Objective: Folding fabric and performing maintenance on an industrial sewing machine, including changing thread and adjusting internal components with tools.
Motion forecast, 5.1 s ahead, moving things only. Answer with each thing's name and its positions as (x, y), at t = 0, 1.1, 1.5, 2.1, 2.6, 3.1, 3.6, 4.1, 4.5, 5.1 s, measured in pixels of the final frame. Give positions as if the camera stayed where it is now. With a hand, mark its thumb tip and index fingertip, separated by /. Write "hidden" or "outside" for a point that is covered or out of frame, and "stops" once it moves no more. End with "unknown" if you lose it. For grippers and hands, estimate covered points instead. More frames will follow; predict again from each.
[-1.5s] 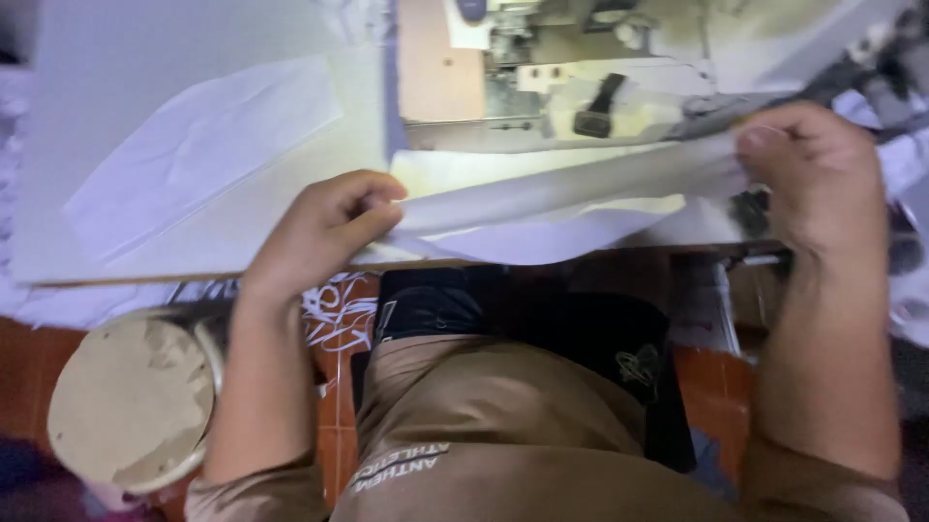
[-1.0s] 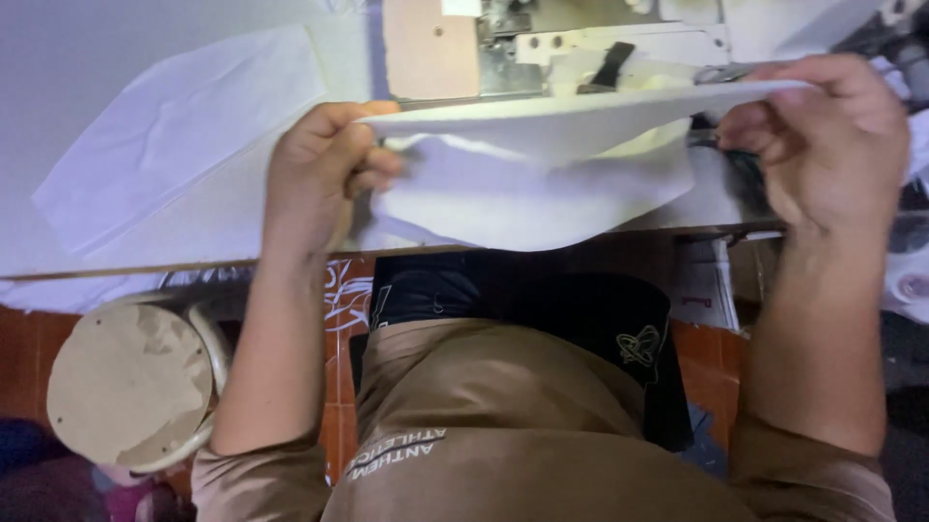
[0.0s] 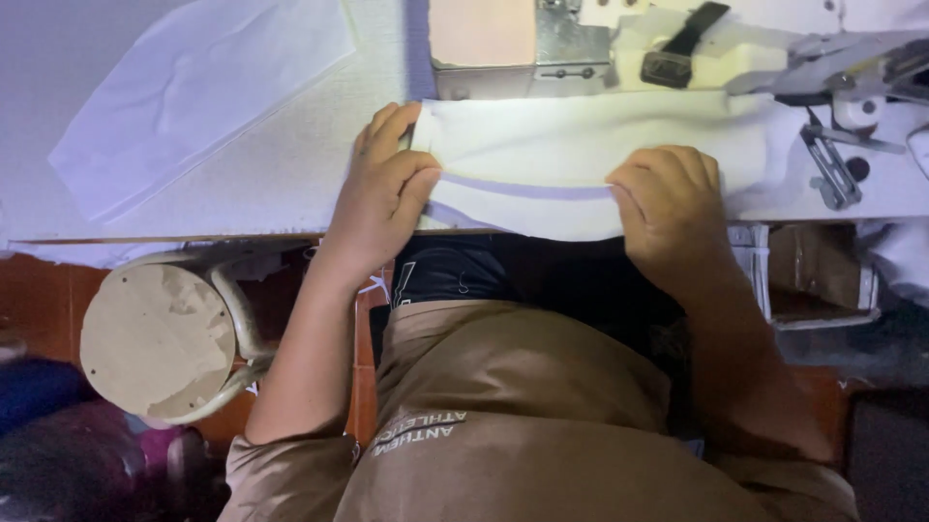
white fabric sleeve piece: (581, 142) (577, 126) (572, 126) (533, 154) (557, 190) (559, 161) (568, 159) (567, 159) (562, 162) (539, 105)
left hand: (433, 170)/(432, 172) (424, 155)/(436, 156) (426, 147)/(428, 144) (504, 11)/(520, 16) (639, 105)/(580, 17) (628, 86)/outside (630, 84)/outside (639, 80)/outside (636, 86)/outside (500, 3)/outside
right hand: (612, 181)/(614, 190) (598, 167)/(602, 163) (607, 148)/(606, 158) (549, 227)/(543, 237) (563, 224)/(543, 222) (556, 207)/(542, 216) (569, 199)/(545, 205) (570, 191)/(552, 200) (562, 209)/(541, 215) (557, 199)/(529, 198)

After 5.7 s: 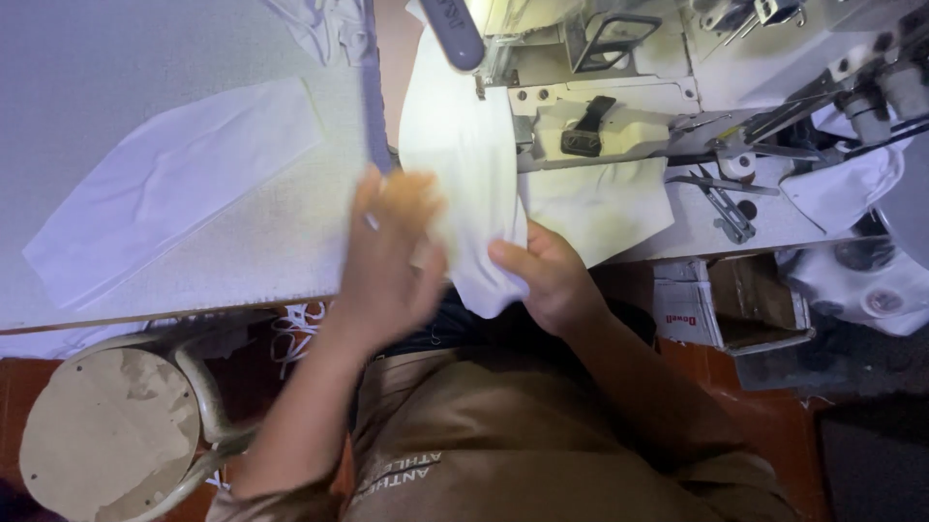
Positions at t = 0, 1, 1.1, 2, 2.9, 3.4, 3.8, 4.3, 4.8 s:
white fabric sleeve piece: (464, 152) (464, 183) (463, 183) (492, 203) (458, 98) (453, 86) (450, 76) (446, 64) (446, 64)
white fabric sleeve piece: (566, 207) (566, 207) (566, 207) (566, 207) (566, 207) (566, 207) (566, 207) (546, 207) (575, 208)
left hand: (434, 244)/(439, 199) (500, 324)/(507, 303) (498, 329)/(501, 305) (478, 193)/(448, 202) (443, 52)/(433, 25) unknown
right hand: (487, 236)/(480, 237) (518, 315)/(514, 338) (514, 316)/(513, 337) (520, 359)/(503, 353) (504, 173)/(493, 174) (488, 145)/(494, 116) (430, 250)/(428, 251) (400, 254)/(404, 241) (412, 230)/(425, 238)

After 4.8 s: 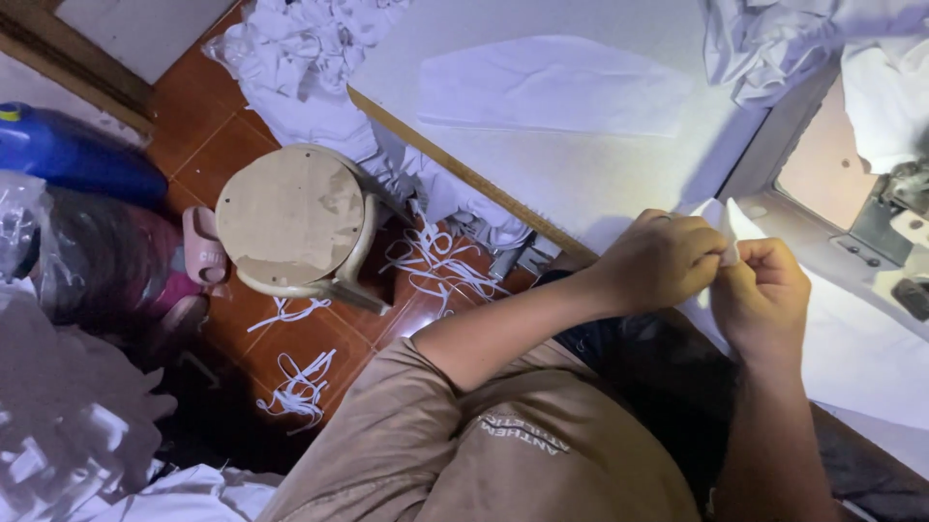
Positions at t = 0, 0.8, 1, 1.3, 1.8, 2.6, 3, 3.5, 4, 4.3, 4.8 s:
white fabric sleeve piece: (849, 341) (873, 331) (893, 334) (897, 332) (868, 315) (917, 446) outside (925, 325) (858, 294) (877, 298) (877, 293)
left hand: (710, 261)/(707, 264) (692, 232)/(692, 235) (731, 271)/(730, 251) (690, 253)/(683, 241) (754, 218)/(713, 230) (846, 418)/(858, 435) (784, 245)/(786, 250) (768, 259)/(766, 263) (703, 247)/(700, 246) (705, 247)/(702, 246) (709, 270)/(717, 244)
right hand: (725, 250)/(731, 264) (756, 266)/(761, 262) (753, 263)/(760, 260) (759, 268)/(765, 263) (828, 333)/(824, 325) outside outside (840, 369)/(863, 362) (845, 341)/(839, 349) (850, 334)/(845, 342) (827, 336)/(831, 335)

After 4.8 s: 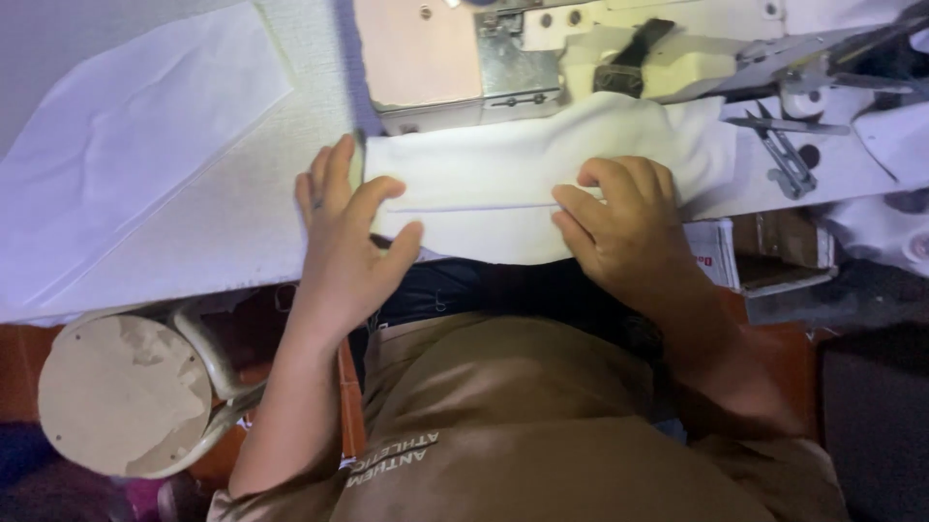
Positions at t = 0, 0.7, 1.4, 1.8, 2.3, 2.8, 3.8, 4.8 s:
white fabric sleeve piece: (537, 162) (491, 207) (537, 213) (537, 201) (533, 215) (533, 219) (524, 215) (469, 110)
left hand: (415, 228)/(400, 197) (463, 60)/(473, 55) (590, 115)/(531, 47) (592, 89)/(541, 27) (583, 110)/(536, 42) (578, 114)/(513, 49) (584, 96)/(529, 31) outside
right hand: (555, 206)/(561, 197) (529, 269)/(515, 273) (548, 244)/(526, 244) (556, 228)/(537, 228) (553, 239)/(535, 237) (548, 243)/(528, 238) (544, 244)/(531, 242) (514, 198)/(511, 201)

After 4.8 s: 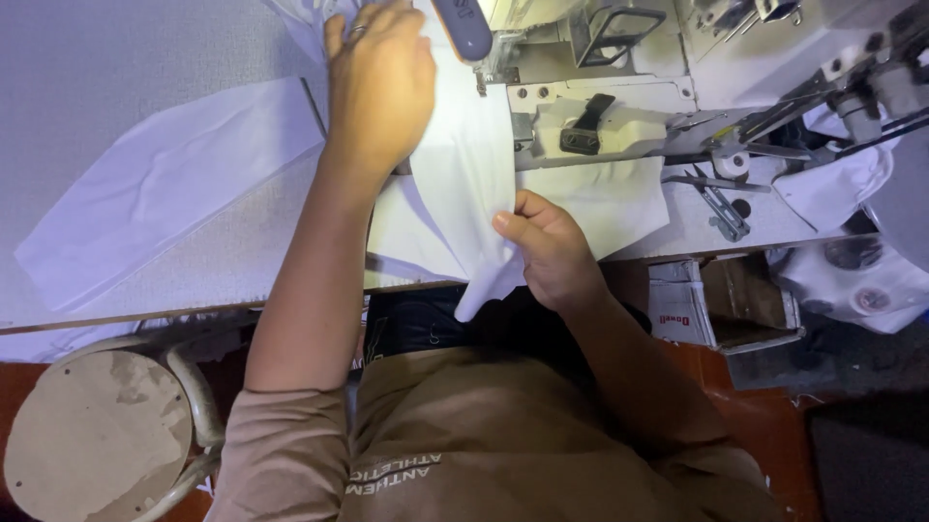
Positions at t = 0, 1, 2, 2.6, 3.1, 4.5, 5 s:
white fabric sleeve piece: (464, 152) (448, 192) (472, 217) (486, 227) (496, 211) (475, 89) (452, 27)
left hand: (411, 48)/(421, 36) (471, 294)/(481, 258) (494, 335)/(497, 314) (511, 330)/(499, 297) (472, 158)/(450, 159) (454, 64)/(458, 49) unknown
right hand: (499, 221)/(497, 225) (518, 299)/(515, 312) (513, 321)/(511, 331) (494, 344)/(485, 330) (531, 338)/(509, 328) (497, 129)/(500, 118) (539, 216)/(550, 193)

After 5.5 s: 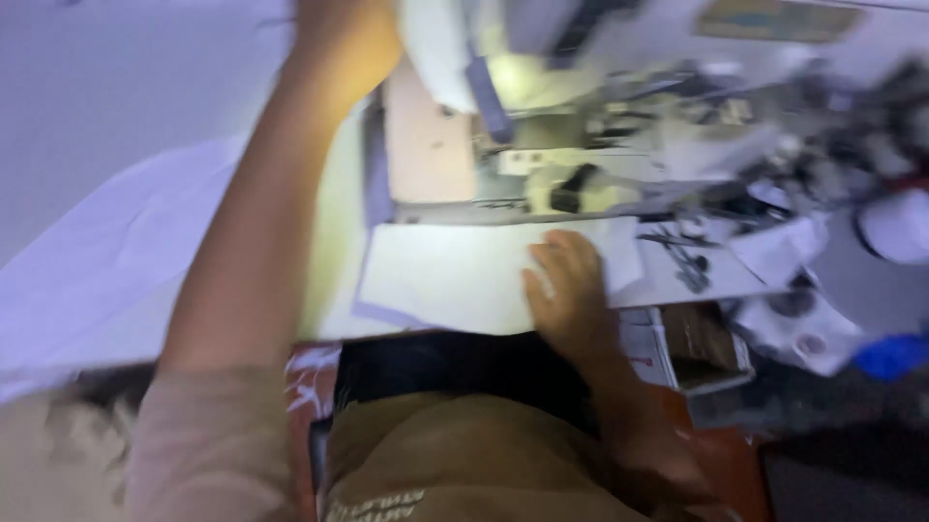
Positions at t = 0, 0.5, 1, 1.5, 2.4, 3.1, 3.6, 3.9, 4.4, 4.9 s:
white fabric sleeve piece: (436, 51) outside outside outside hidden hidden hidden hidden hidden hidden
white fabric sleeve piece: (491, 276) (491, 276) (506, 267) (521, 269) (531, 258) (571, 281) (599, 296) (562, 216) (549, 248) (524, 256)
left hand: (365, 4)/(385, 12) (354, 276)/(366, 267) (380, 292)/(386, 285) (357, 241)/(376, 274) (503, 335)/(528, 325) (613, 359)/(583, 241) (409, 328)/(405, 335) (390, 266)/(391, 271) (381, 267)/(394, 262) (411, 297)/(418, 292)
right hand: (529, 271)/(533, 253) (377, 293)/(369, 285) (422, 282)/(419, 287) (403, 289)/(390, 289) (517, 298)/(517, 276) unknown

